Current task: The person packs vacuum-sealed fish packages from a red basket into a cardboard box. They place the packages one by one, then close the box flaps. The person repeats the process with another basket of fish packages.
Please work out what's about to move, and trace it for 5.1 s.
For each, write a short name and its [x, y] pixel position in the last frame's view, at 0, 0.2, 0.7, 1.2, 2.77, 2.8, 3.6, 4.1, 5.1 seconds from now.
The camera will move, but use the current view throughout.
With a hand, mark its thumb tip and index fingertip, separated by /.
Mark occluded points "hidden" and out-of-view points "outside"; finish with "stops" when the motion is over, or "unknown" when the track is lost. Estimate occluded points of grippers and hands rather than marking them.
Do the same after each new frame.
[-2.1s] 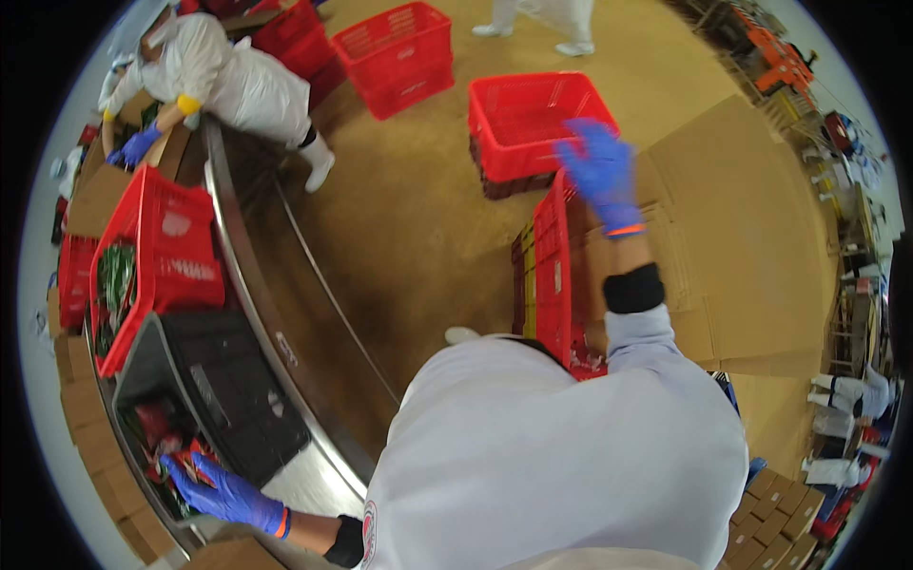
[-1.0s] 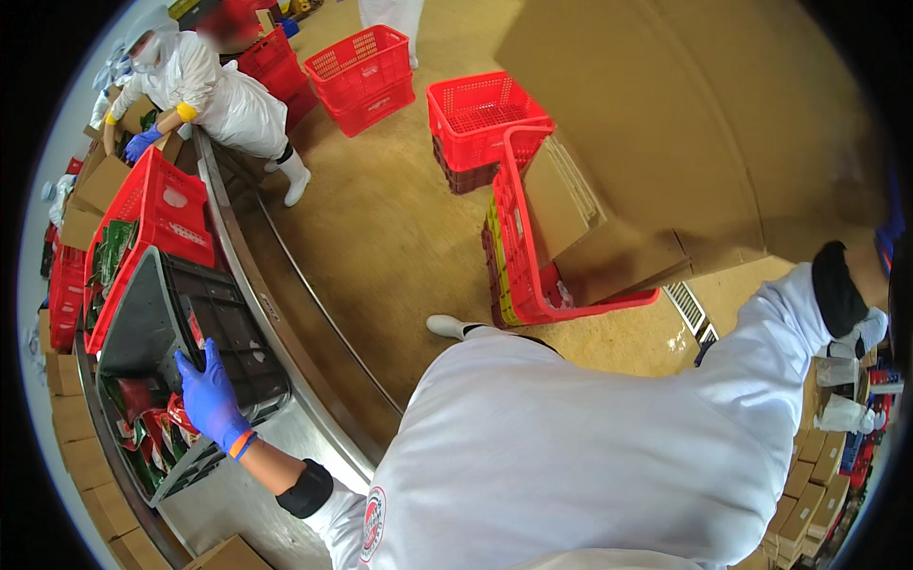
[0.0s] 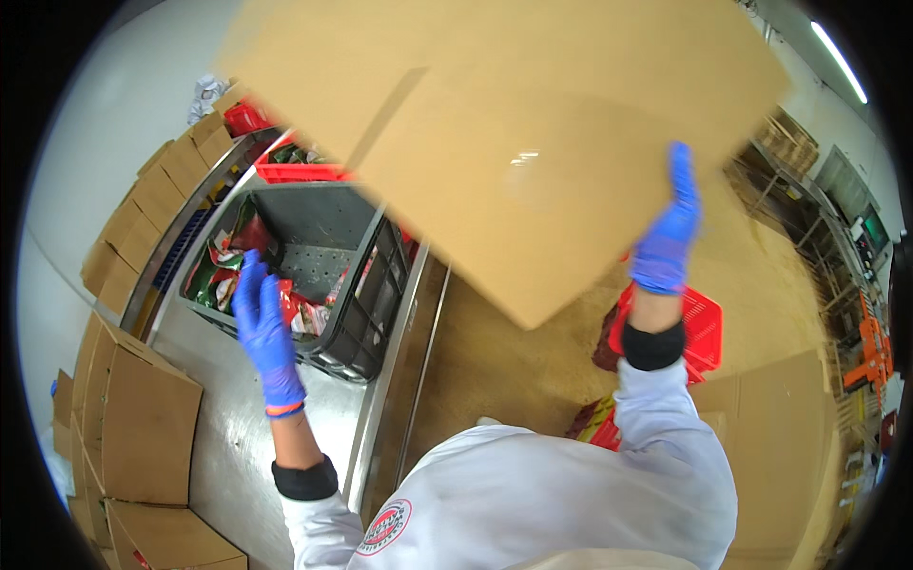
brown cardboard box: [506, 135] [307, 159] [190, 443] [246, 515] [228, 492] [235, 496] [222, 494] [225, 519] [251, 485]
left hand: [270, 281]/[253, 258] [144, 306]/[133, 274] unknown
right hand: [680, 155]/[664, 136] [429, 123]/[418, 115] [291, 534]/[230, 507] [201, 489]/[179, 457] [199, 502]/[170, 427] [193, 498]/[167, 426] [151, 508]/[155, 466] [176, 534]/[180, 515] [209, 484]/[193, 468]

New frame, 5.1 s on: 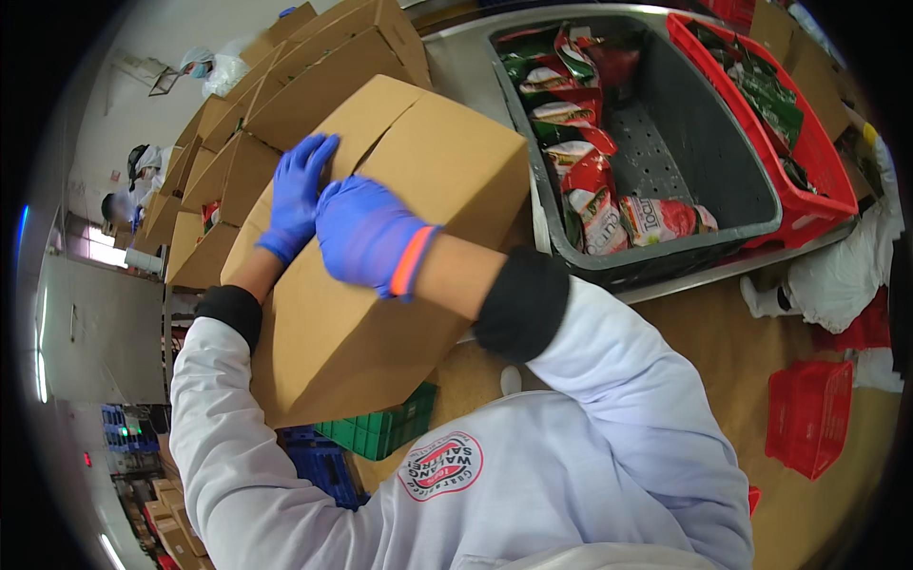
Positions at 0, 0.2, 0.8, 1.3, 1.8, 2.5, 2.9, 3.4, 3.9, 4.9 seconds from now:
brown cardboard box: [378, 242] [362, 249] [331, 182] [376, 190] [333, 224] [330, 205] [386, 205] [388, 218] [344, 219] [382, 236]
dark gray plastic crate: [635, 142] [635, 142] [638, 157] [607, 143] stops
left hand: [328, 177]/[313, 136] [294, 157]/[289, 153] [168, 272]/[178, 248] [287, 227]/[288, 242] [359, 315]/[341, 305] [330, 278]/[318, 285] [400, 272]/[383, 290] [345, 442]/[336, 438] outside outside
right hand: [328, 245]/[328, 213] [417, 249]/[466, 173] [488, 19]/[457, 32] [372, 117]/[382, 80] [351, 155]/[342, 135] [410, 200]/[417, 170] [411, 275]/[427, 245] [422, 277]/[405, 249] [398, 270]/[381, 248] [437, 358]/[386, 293]

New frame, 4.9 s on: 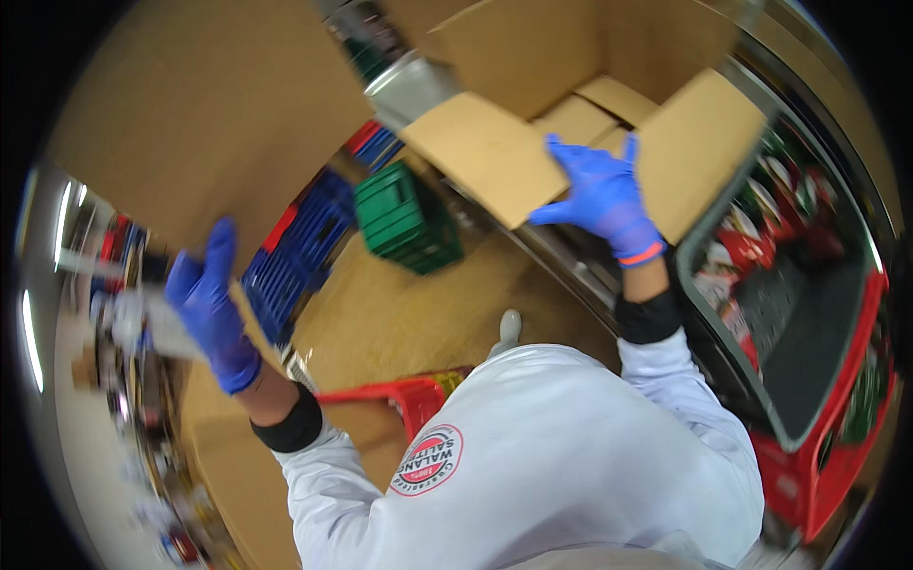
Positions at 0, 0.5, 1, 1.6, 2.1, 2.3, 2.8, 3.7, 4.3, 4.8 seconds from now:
brown cardboard box: [585, 114] [598, 110] [581, 112] [581, 112] [581, 112] [589, 114] [607, 121] stops
cardboard divider sheet: [207, 114] [622, 87] [611, 98] [594, 84] [581, 87] [605, 82] [618, 88] [618, 88] [636, 97] [616, 95]
red and green sealed packages: hidden [740, 251] [740, 251] [739, 280] [648, 52] [600, 151] [594, 165] [592, 158] [593, 158] [606, 160]
red and green sealed packages: hidden hidden hidden hidden hidden hidden [770, 201] [782, 238] [758, 249] [823, 153]
left hand: [217, 236]/[215, 223] [579, 141]/[571, 129] [568, 127]/[567, 115] [559, 120]/[555, 109] [563, 121]/[568, 98] [575, 136]/[591, 116] [561, 121]/[583, 108] [572, 120]/[589, 120] [590, 122]/[593, 124] [577, 130]/[585, 122]
right hand: [535, 215]/[558, 138] [556, 246]/[575, 159] [620, 225]/[645, 162] [758, 267]/[761, 271] [707, 16]/[704, 8] [610, 106]/[612, 119] [739, 136]/[746, 124] [784, 213]/[795, 212] [745, 236]/[756, 250] unknown

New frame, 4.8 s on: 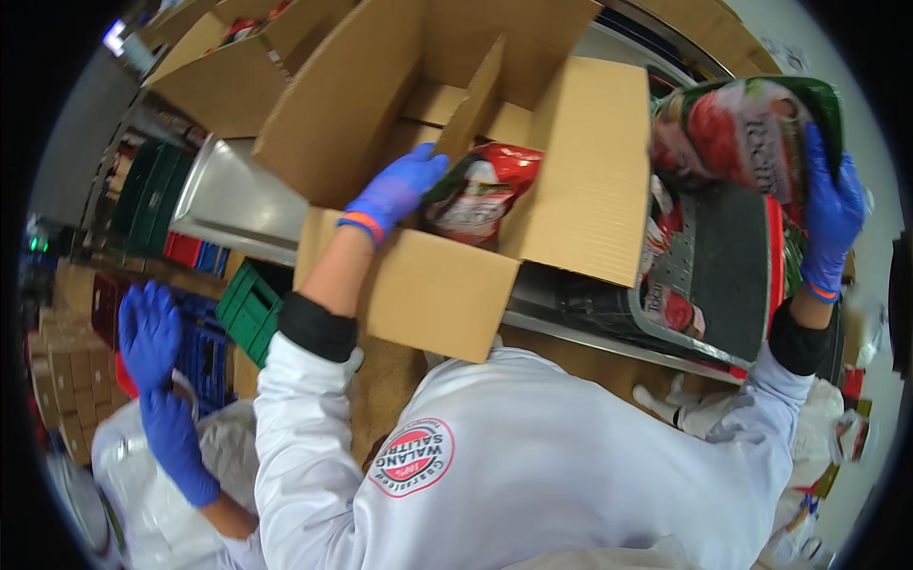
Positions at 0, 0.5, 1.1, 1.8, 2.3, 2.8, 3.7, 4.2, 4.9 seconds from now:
cardboard divider sheet: [471, 111] [462, 95] [492, 86] [513, 69] stops
red and green sealed packages: [482, 192] [488, 182] [484, 193] [455, 197] [467, 195] [471, 192] [466, 200] [441, 206] [463, 194]
red and green sealed packages: [742, 135] [499, 136] [512, 137] [532, 132] stops
red and green sealed packages: hidden hidden hidden [660, 128] [714, 158] [625, 45] [537, 109] stops
red and green sealed packages: hidden hidden hidden [671, 192] [671, 192] [671, 192] [671, 192] [649, 199] [765, 103]
left hand: [438, 171]/[439, 154] [443, 158]/[436, 157] [457, 135]/[447, 146] [457, 151]/[418, 141] [460, 151]/[422, 140] [464, 151]/[424, 137] [459, 155]/[423, 140] [446, 159]/[413, 147] [452, 146]/[441, 143]
right hand: [802, 152]/[802, 113] [507, 115]/[515, 110] [529, 154]/[503, 128] [663, 110]/[679, 113] [733, 149]/[732, 143] [672, 4]/[660, 0] [602, 52]/[588, 37] [656, 171]/[656, 174] unknown

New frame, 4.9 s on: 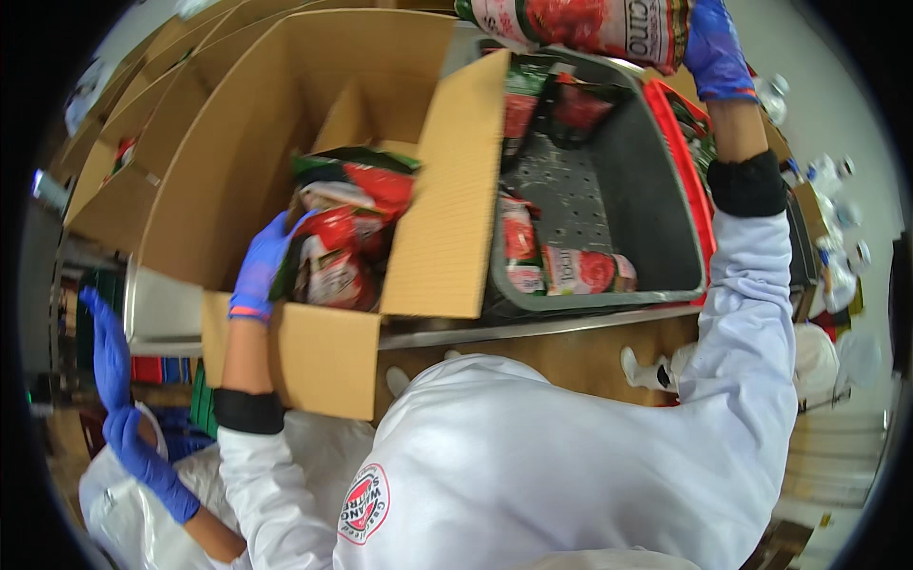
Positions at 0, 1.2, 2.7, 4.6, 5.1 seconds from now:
red and green sealed packages: [585, 26] [372, 126] stops
red and green sealed packages: [519, 235] [519, 235] [536, 152] [365, 113] [388, 88]
red and green sealed packages: [524, 274] [524, 274] [524, 274] hidden [512, 238]
red and green sealed packages: [522, 103] [510, 121] hidden hidden [513, 108]
left hand: [304, 221]/[300, 218] [311, 229]/[285, 223] [317, 225]/[287, 220] [310, 215]/[312, 225] [281, 214]/[285, 200]
right hand: outside [486, 91]/[498, 64] [507, 101]/[520, 105] [348, 136]/[348, 85] [495, 201]/[494, 178]

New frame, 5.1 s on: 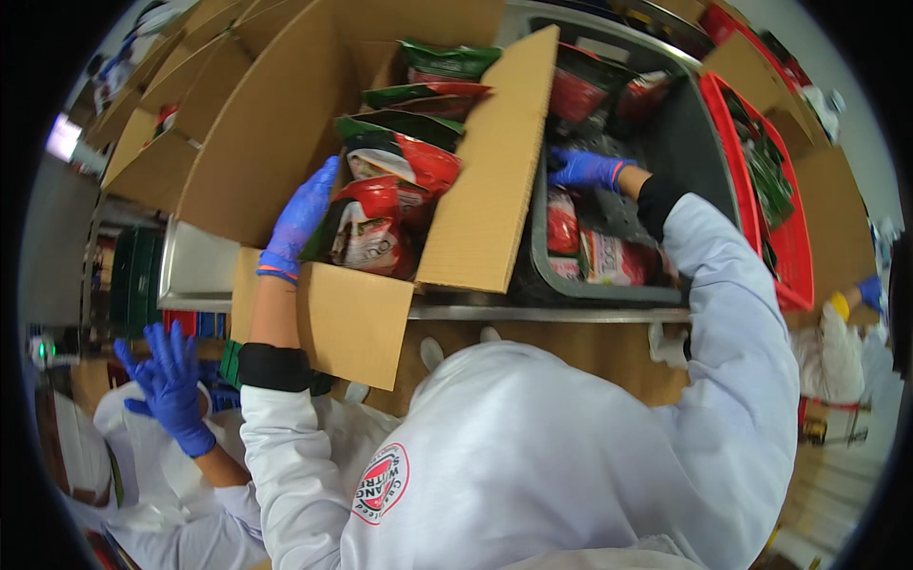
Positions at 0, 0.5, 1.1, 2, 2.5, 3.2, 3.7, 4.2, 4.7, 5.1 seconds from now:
red and green sealed packages: [368, 228] [388, 218] [383, 217] [375, 223] stops
red and green sealed packages: [562, 221] [590, 158] [274, 208] [309, 213] [309, 213] [309, 213] [309, 213] [295, 199] [311, 217] [310, 221]
red and green sealed packages: [578, 88] [578, 88] [578, 88] [578, 88] [564, 95] outside [290, 112] [281, 122] [340, 159] [310, 172]
left hand: [332, 174]/[337, 160] [373, 210]/[326, 194] [374, 225]/[339, 193] [367, 90]/[363, 108] [317, 126]/[325, 121] [238, 208]/[232, 182] [265, 199]/[255, 172] [377, 206]/[353, 198] [324, 206]/[293, 181] [284, 209]/[264, 184]
right hand: [549, 182]/[551, 159] [615, 113]/[606, 101] [255, 168]/[282, 158] [648, 95]/[649, 79] [551, 60]/[557, 66] unknown

